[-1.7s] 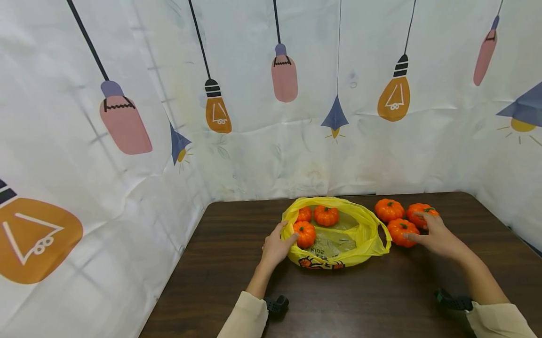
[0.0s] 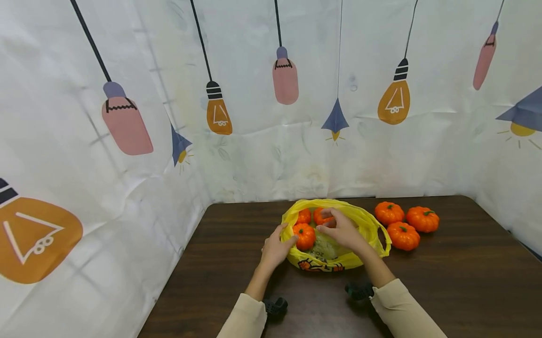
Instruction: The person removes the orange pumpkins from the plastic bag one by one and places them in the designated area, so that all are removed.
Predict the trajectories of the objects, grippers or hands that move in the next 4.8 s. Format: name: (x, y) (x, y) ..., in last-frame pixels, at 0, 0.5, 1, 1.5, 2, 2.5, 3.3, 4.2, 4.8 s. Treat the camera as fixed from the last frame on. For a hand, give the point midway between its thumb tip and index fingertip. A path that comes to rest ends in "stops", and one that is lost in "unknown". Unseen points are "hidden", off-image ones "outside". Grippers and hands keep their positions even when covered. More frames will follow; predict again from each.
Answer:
small orange pumpkin: (304, 237) (304, 237) (304, 237) (305, 237) (309, 236) (316, 226) (325, 217) (342, 207) (358, 201)
right hand: (312, 222) (306, 231) (301, 235) (302, 240) (305, 233) (312, 225) (322, 216) (340, 206) (358, 200)

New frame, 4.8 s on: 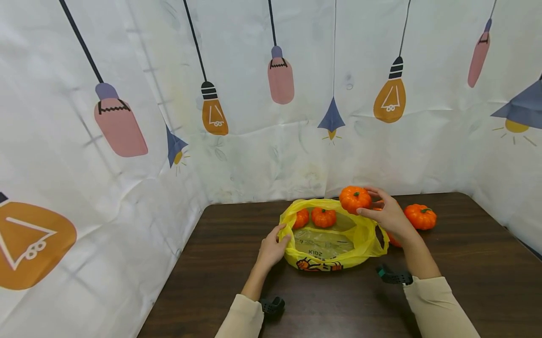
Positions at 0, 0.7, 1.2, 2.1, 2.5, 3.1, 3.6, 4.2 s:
small orange pumpkin: (355, 200) (371, 198) (385, 205) (415, 214) (434, 222) (441, 231) (438, 235) (436, 235)
right hand: (355, 199) (371, 197) (385, 204) (419, 215) (434, 219) (443, 230) (442, 235) (439, 234)

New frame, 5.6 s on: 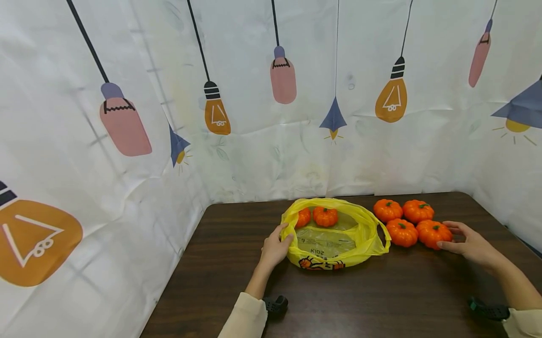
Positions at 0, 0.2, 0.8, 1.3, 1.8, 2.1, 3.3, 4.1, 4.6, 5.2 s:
small orange pumpkin: (326, 216) (326, 216) (326, 216) (326, 216) (326, 216) (326, 216) (323, 220) (325, 227) (338, 229) (356, 233)
right hand: (439, 233) (441, 232) (404, 208) (342, 222) (326, 222) (322, 219) (321, 220) (321, 226) (334, 228) (354, 233)

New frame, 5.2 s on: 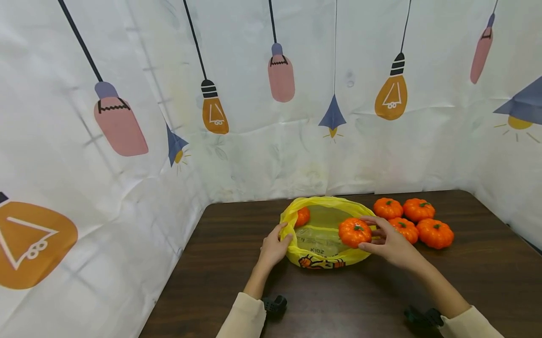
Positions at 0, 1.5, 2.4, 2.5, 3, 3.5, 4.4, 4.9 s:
small orange pumpkin: (355, 233) (390, 222) (409, 233) (410, 235) (409, 246) (407, 252) (406, 255) (406, 256)
right hand: (354, 233) (394, 221) (412, 232) (413, 234) (411, 244) (409, 250) (408, 255) (407, 255)

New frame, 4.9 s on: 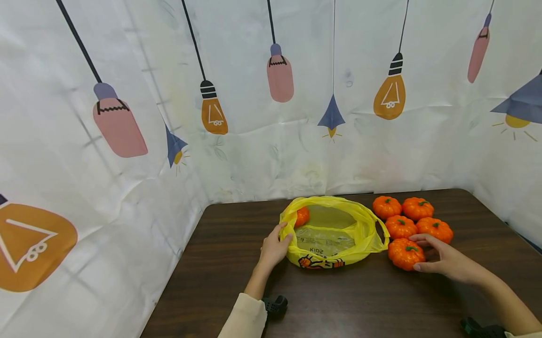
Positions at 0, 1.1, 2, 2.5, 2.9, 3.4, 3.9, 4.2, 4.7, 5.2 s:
right hand: (407, 254) (402, 232) (315, 230) (300, 223) (296, 217) (294, 216) (296, 216) (300, 217) (295, 216) (301, 219)

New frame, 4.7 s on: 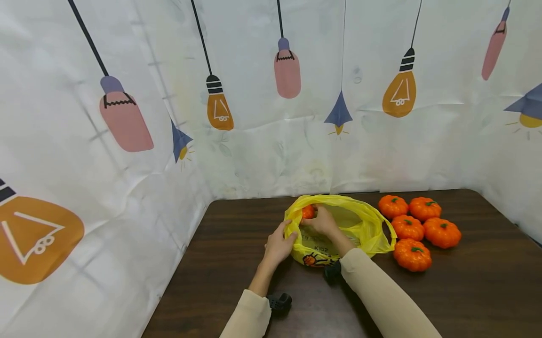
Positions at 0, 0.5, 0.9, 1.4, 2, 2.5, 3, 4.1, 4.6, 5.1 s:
small orange pumpkin: (308, 213) (311, 218) (317, 225) (317, 231) (323, 230) (338, 227) (353, 218) (390, 204) (408, 200) (418, 202)
right hand: (299, 214) (306, 217) (313, 224) (312, 231) (318, 228) (335, 227) (352, 218) (392, 202) (411, 199) (421, 200)

